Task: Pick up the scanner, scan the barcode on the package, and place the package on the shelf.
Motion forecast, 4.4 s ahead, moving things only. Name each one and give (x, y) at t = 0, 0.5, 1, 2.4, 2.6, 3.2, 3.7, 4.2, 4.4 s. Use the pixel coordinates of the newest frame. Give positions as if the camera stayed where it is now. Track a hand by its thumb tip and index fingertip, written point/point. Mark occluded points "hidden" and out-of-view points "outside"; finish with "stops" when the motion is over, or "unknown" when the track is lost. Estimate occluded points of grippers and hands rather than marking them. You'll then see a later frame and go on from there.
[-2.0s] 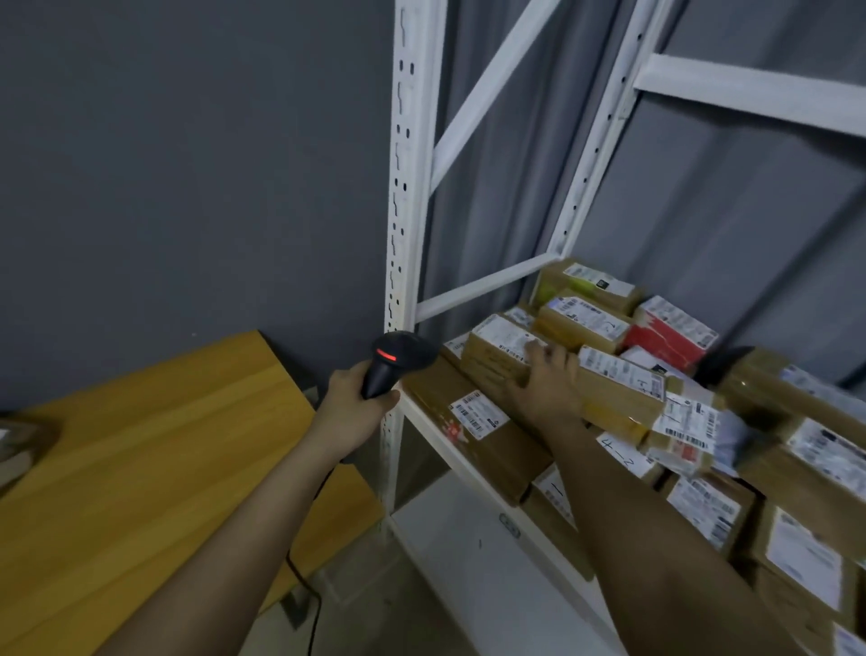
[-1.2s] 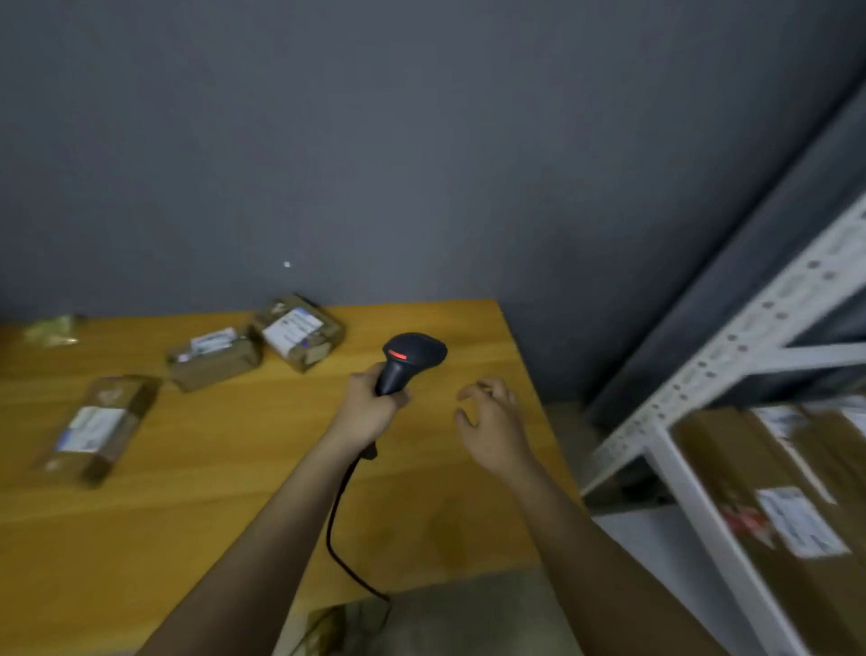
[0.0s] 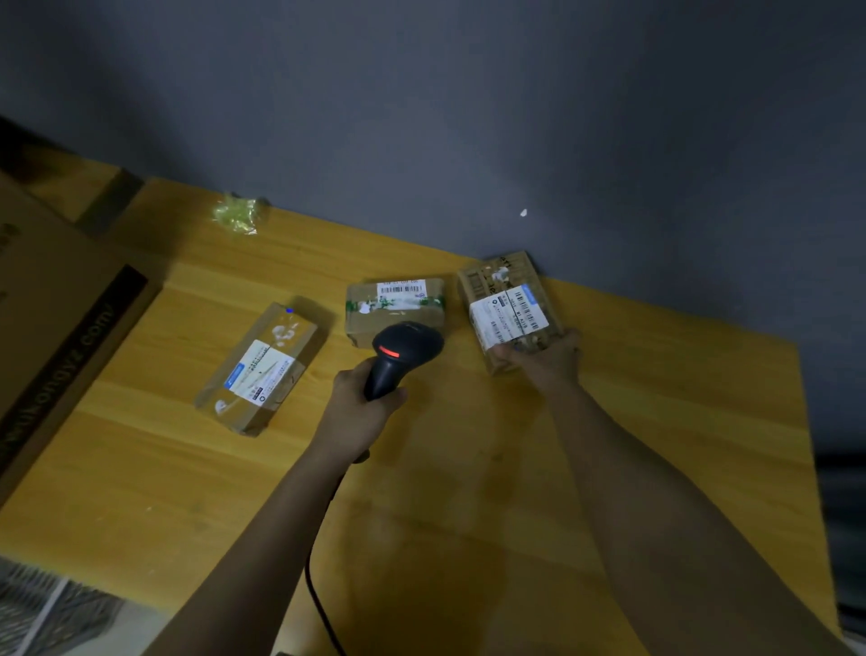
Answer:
black barcode scanner: (399, 353) (424, 394) (446, 428) (731, 571) outside hidden hidden hidden outside
printed cardboard box with large label: (509, 310) (516, 342) (523, 350) (800, 613) outside hidden hidden hidden hidden
left hand: (401, 390)/(394, 381) (421, 434)/(416, 409) (434, 469)/(441, 437) (699, 618)/(729, 625) outside unknown
right hand: (495, 351)/(559, 331) (545, 379)/(574, 346) (550, 388)/(577, 347) outside outside unknown

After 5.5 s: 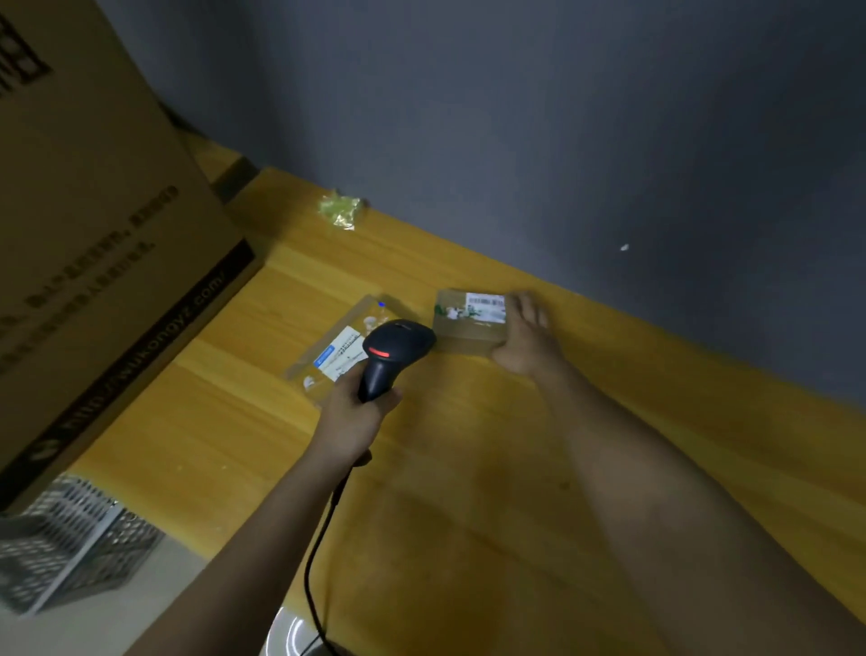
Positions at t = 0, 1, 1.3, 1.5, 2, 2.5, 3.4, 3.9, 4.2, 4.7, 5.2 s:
black barcode scanner: (390, 352) (505, 376) (623, 417) (642, 445) (655, 461) outside hidden hidden hidden hidden hidden
small cardboard box with green tape: (472, 321) (598, 403) (691, 442) (712, 452) (733, 474) outside hidden hidden hidden hidden hidden
left hand: (402, 387)/(397, 372) (507, 419)/(511, 395) (617, 469)/(628, 427) (634, 494)/(639, 451) (643, 510)/(647, 464) outside unknown
right hand: (493, 349)/(510, 292) (616, 424)/(641, 394) (705, 454)/(735, 423) (726, 468)/(760, 438) (749, 492)/(787, 459) outside unknown

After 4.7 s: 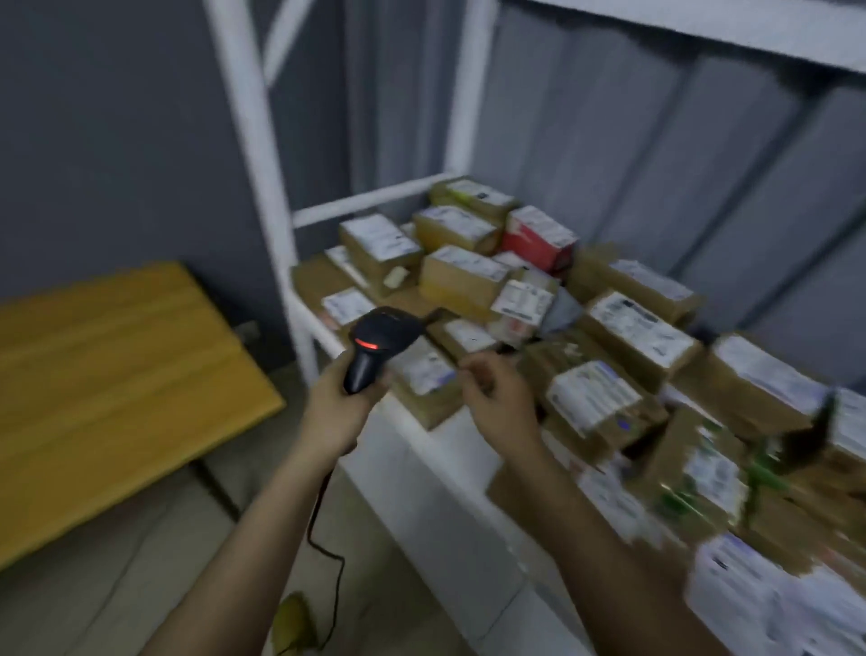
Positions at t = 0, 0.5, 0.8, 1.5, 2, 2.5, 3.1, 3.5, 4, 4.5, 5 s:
black barcode scanner: (377, 342) outside outside outside outside outside outside outside outside outside outside
left hand: (388, 376)/(382, 361) outside outside outside outside outside outside outside outside outside outside
right hand: (462, 375)/(457, 370) (39, 372)/(25, 376) outside outside outside outside outside outside outside outside outside

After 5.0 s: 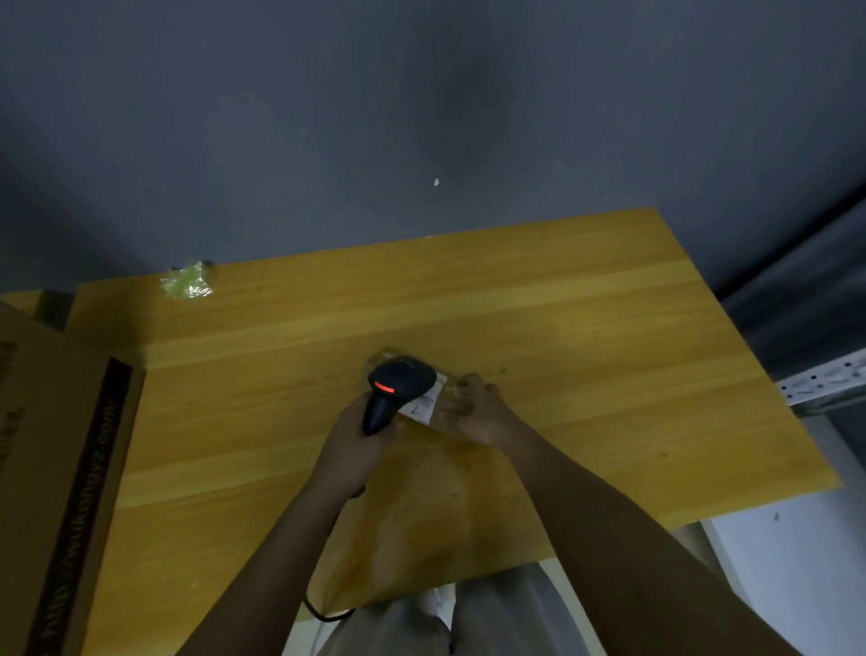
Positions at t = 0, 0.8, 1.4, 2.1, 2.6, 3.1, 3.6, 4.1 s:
black barcode scanner: (394, 387) outside outside hidden hidden outside outside (634, 406)
long flat cardboard box: (425, 396) outside hidden hidden hidden hidden hidden hidden
left hand: (402, 417)/(396, 389) outside outside unknown
right hand: (439, 414)/(456, 384) outside unknown

